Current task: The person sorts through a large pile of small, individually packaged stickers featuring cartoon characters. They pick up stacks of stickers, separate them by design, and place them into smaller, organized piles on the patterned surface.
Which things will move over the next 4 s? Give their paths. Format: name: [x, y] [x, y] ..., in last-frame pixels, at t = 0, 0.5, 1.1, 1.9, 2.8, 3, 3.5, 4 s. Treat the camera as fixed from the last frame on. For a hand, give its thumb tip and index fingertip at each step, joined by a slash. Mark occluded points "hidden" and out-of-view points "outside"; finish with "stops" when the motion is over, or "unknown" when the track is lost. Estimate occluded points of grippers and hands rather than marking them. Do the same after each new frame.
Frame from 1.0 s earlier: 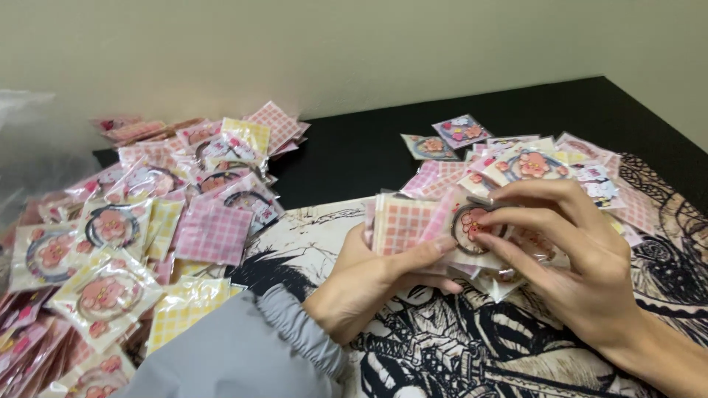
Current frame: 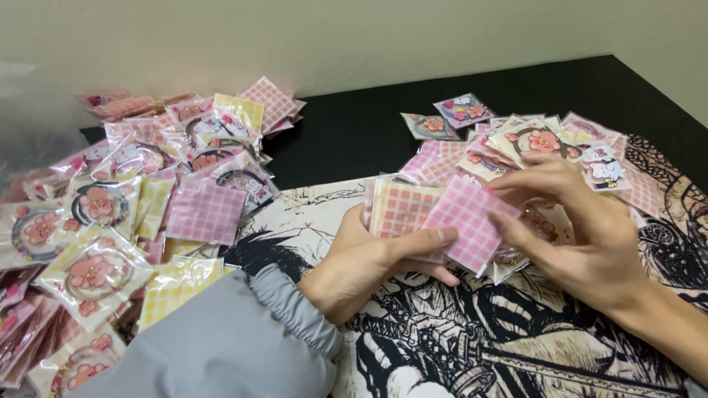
stack of packaged stickers: [400, 216] [420, 223] [404, 221] [398, 218] [416, 222] [423, 223] [403, 216] [393, 207]
pink plaid sticker packet: [470, 223] [538, 153] [530, 142] [522, 139] hidden hidden hidden hidden
orange plaid sticker packet: [409, 217] [435, 226] [461, 240] [463, 243] [530, 144] [519, 150] [508, 136] [508, 136]
yellow plaid sticker packet: hidden hidden [408, 218] [403, 216] [434, 222] [439, 224] [441, 223] [448, 223]
left hand: [456, 241]/[451, 214] [422, 209]/[448, 203] [451, 233]/[452, 225] [449, 226]/[455, 217] [424, 210]/[460, 201] [431, 215]/[452, 210] [442, 219]/[453, 209] [445, 213]/[458, 216]
right hand: [494, 230]/[502, 186] [585, 143]/[566, 137] [564, 144]/[559, 127] [488, 239]/[475, 225] [571, 146]/[552, 139] [552, 152]/[531, 149] [506, 214]/[502, 181] [489, 246]/[472, 217]

